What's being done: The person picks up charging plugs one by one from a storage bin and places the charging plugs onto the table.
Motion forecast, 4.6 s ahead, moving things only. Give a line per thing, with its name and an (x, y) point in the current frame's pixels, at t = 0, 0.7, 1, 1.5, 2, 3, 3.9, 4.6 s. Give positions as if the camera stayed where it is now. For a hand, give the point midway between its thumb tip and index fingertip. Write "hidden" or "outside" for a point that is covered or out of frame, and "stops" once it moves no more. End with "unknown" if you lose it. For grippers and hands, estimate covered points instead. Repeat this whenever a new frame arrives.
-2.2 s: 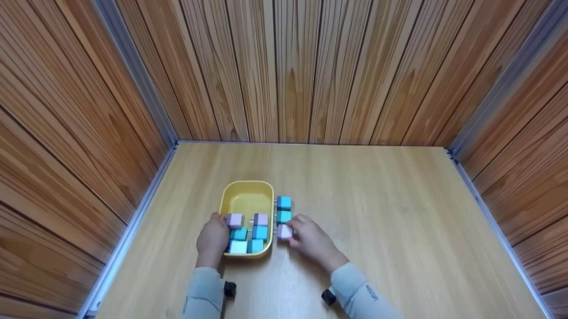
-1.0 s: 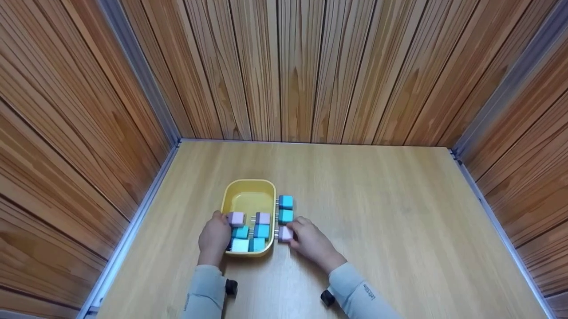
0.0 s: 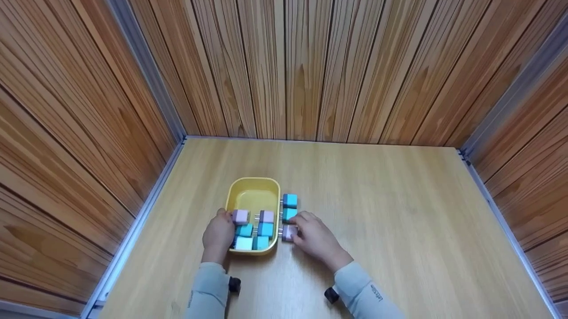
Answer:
right hand: (294, 228) (279, 222) (270, 224) (264, 228) (252, 235) (246, 242) (248, 242) (245, 238)

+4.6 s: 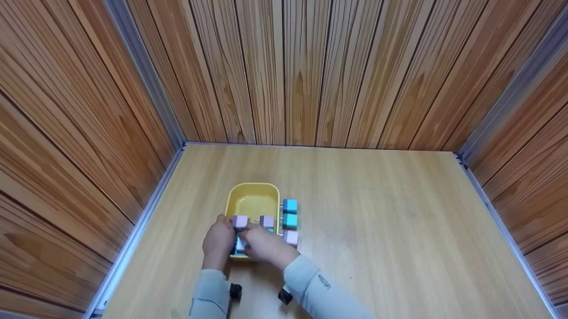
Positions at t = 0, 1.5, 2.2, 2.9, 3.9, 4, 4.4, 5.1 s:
white charging plug: (242, 244) (247, 241) (256, 237) (261, 235) (274, 229) (275, 228) (280, 227) (289, 225)
right hand: (245, 244) (249, 241) (259, 238) (262, 234) (276, 228) (277, 227) (280, 226) (290, 225)

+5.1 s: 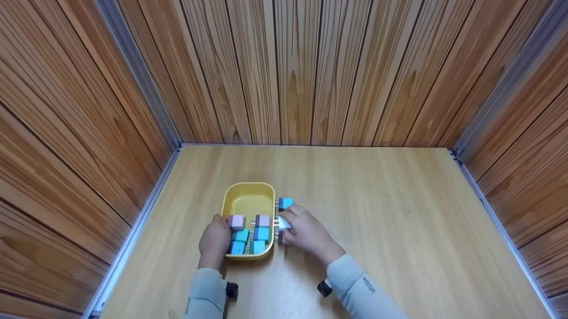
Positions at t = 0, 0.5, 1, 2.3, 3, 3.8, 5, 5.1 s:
white charging plug: (284, 223) (291, 221) (297, 218) (301, 208) (302, 207) (301, 206) (306, 207) (306, 207)
right hand: (285, 223) (293, 220) (299, 216) (306, 205) (307, 203) (306, 202) (287, 204) (283, 205)

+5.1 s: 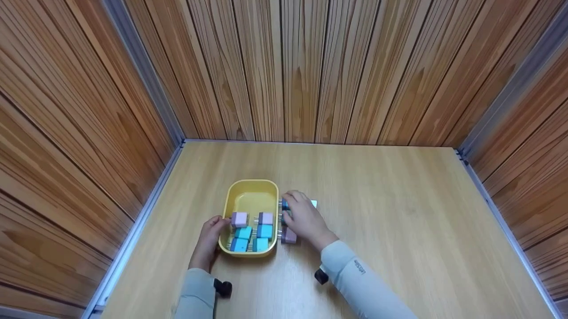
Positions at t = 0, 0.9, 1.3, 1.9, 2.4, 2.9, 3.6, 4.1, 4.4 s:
right hand: (287, 203) (254, 218) (245, 217) stops

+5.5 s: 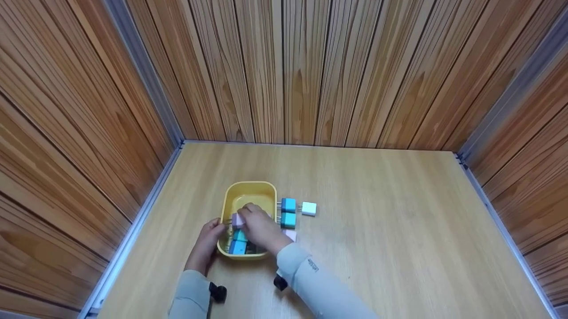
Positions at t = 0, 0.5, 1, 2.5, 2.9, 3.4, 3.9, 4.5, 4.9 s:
pink charging plug: (239, 220) (250, 217) (257, 214) (287, 210) (294, 212) (302, 214) (307, 219) stops
right hand: (243, 218) (255, 215) (261, 214) (292, 210) (299, 210) (307, 214) (313, 218) stops

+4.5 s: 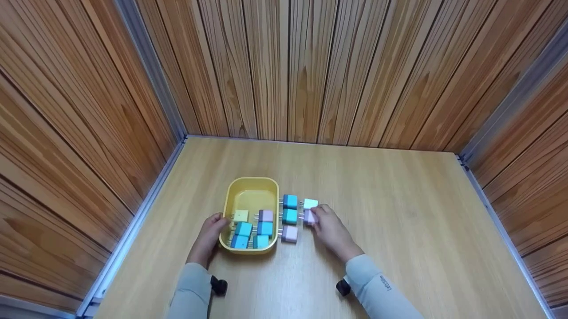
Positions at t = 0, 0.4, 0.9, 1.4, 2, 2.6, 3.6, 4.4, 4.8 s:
right hand: (316, 216) (316, 216) (315, 216) (315, 216) (313, 215) (300, 212) (275, 219) (269, 228) (268, 228)

